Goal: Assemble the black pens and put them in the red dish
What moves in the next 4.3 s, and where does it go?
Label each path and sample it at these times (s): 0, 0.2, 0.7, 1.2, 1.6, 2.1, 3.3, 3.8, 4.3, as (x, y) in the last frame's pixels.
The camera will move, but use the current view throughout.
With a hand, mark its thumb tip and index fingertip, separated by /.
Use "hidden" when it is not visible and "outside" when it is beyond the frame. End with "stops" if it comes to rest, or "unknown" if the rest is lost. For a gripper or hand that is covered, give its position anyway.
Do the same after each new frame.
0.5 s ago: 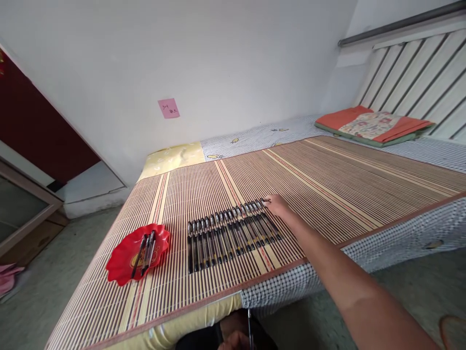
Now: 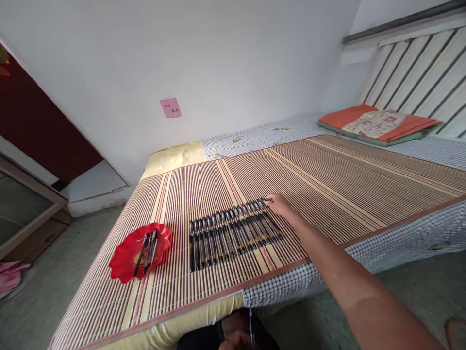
black pen: hidden hidden (233, 316) outside outside outside (235, 335) (236, 338) (245, 325)
right hand: (266, 202)/(265, 200) (265, 202)/(264, 200) (265, 244)/(260, 246) (243, 330)/(244, 337) (247, 335)/(245, 342) (246, 334)/(241, 339) (274, 302)/(266, 295) (255, 311)/(244, 307) (248, 322)/(246, 324)

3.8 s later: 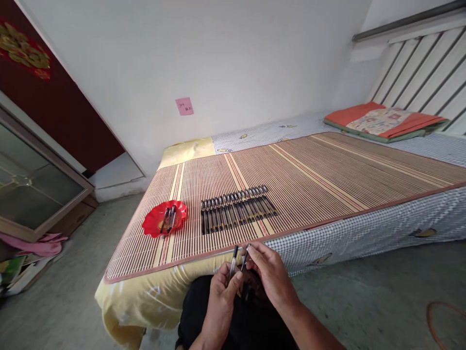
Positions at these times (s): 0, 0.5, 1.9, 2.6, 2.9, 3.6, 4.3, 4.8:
black pen: (234, 262) (241, 260) (275, 194) (276, 204) stops
left hand: (244, 270)/(240, 277) (239, 275)/(239, 265) (256, 282)/(260, 288) (257, 284)/(261, 289) (257, 282)/(261, 288) (258, 281)/(263, 286) stops
right hand: (247, 245)/(240, 248) (242, 252)/(241, 257) (272, 195)/(271, 197) (276, 204)/(275, 202) stops

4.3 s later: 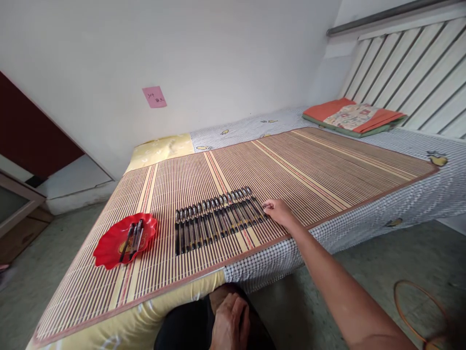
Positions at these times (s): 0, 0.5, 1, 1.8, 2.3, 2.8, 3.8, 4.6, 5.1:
left hand: (244, 306)/(250, 313) (243, 305)/(249, 311) (244, 306)/(250, 311) (244, 306)/(250, 311) (244, 306)/(250, 312) (244, 306)/(250, 314) (245, 307)/(250, 312) (219, 299)/(226, 313) (111, 255)/(115, 254)
right hand: (265, 209)/(260, 207) (264, 210)/(260, 207) (265, 209)/(260, 206) (264, 209)/(260, 206) (266, 206)/(260, 206) (264, 208)/(260, 207) (260, 209)/(261, 207) (233, 294)/(236, 308) (216, 329)/(220, 339)

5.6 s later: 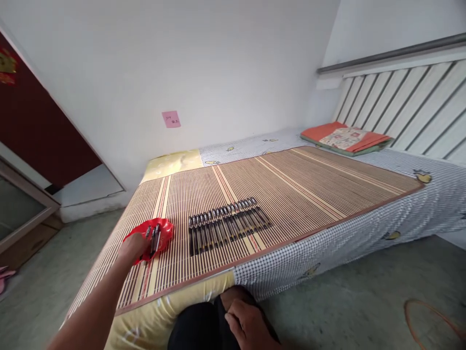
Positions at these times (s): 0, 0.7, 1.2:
black pen: (147, 236) (216, 296) (259, 328)
black pen cap: (149, 231) (214, 281) (262, 315)
left hand: (150, 237)/(144, 243) (222, 313)/(216, 317) outside/(258, 348)
right hand: (229, 315)/(234, 324) (234, 307)/(235, 320) (257, 329)/(251, 322)

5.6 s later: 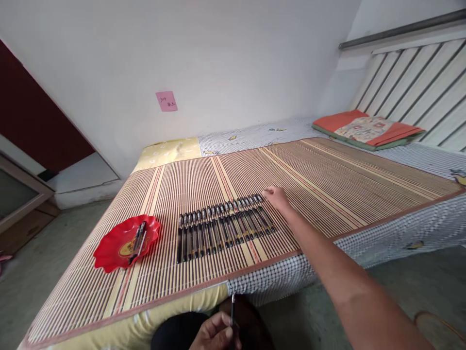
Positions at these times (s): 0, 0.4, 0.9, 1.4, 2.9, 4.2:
black pen: hidden (226, 325) outside outside outside (260, 315)
right hand: (263, 192)/(262, 192) (245, 294)/(239, 289) (235, 345)/(234, 340) (236, 344)/(233, 336) (288, 286)/(281, 280) (261, 294)/(261, 297)

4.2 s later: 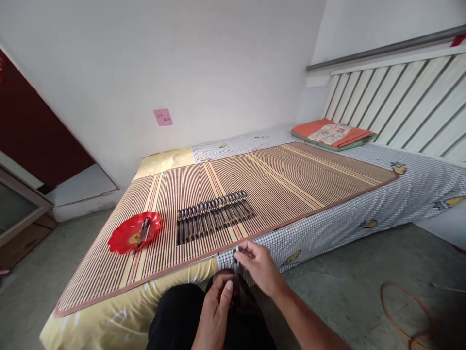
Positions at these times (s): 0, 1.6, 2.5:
black pen: (237, 267) (253, 202) (253, 206)
left hand: (233, 281)/(239, 279) (185, 289)/(187, 285) (185, 287)/(188, 286)
right hand: (236, 251)/(237, 255) (248, 199)/(251, 202) (206, 311)/(211, 314)

